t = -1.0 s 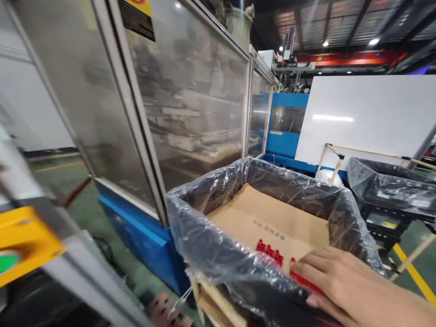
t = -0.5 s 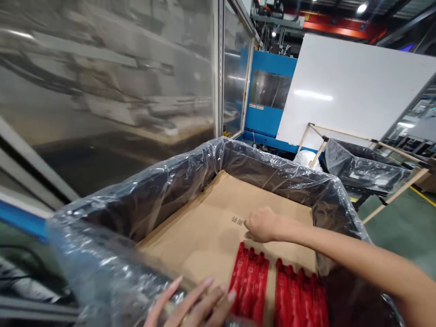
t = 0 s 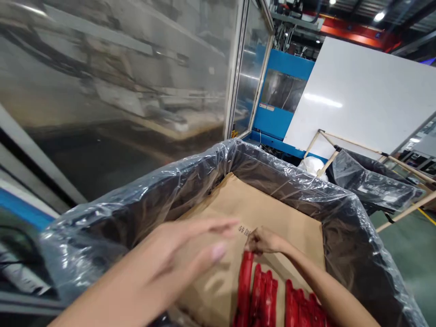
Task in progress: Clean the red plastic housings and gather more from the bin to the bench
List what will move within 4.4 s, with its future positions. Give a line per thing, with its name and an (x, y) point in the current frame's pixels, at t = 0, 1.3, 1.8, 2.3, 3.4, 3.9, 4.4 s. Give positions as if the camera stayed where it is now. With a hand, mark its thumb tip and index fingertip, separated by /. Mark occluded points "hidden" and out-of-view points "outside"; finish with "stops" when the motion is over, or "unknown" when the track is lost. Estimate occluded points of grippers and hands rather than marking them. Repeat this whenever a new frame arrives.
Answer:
red plastic housing: (244, 286) hidden (251, 199) (253, 204) (252, 203) (255, 202) (250, 206)
red plastic housing: (256, 295) (259, 257) (279, 203) (270, 212) (268, 209) (271, 203) (268, 211)
red plastic housing: (269, 300) (269, 300) (269, 300) (269, 300) (287, 213) hidden hidden
right hand: (245, 249)/(249, 251) (256, 247)/(255, 244) (294, 192)/(287, 183) (289, 188)/(280, 187) (301, 198)/(289, 182) (271, 217)/(276, 221) (288, 268)/(294, 268)

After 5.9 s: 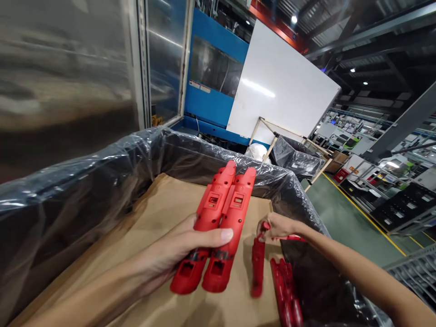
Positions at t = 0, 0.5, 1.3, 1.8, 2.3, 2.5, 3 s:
red plastic housing: (290, 237) (324, 212) hidden hidden hidden hidden hidden
red plastic housing: (258, 263) (264, 234) hidden hidden hidden hidden hidden
right hand: (257, 242)/(261, 240) (283, 196)/(277, 192) unknown

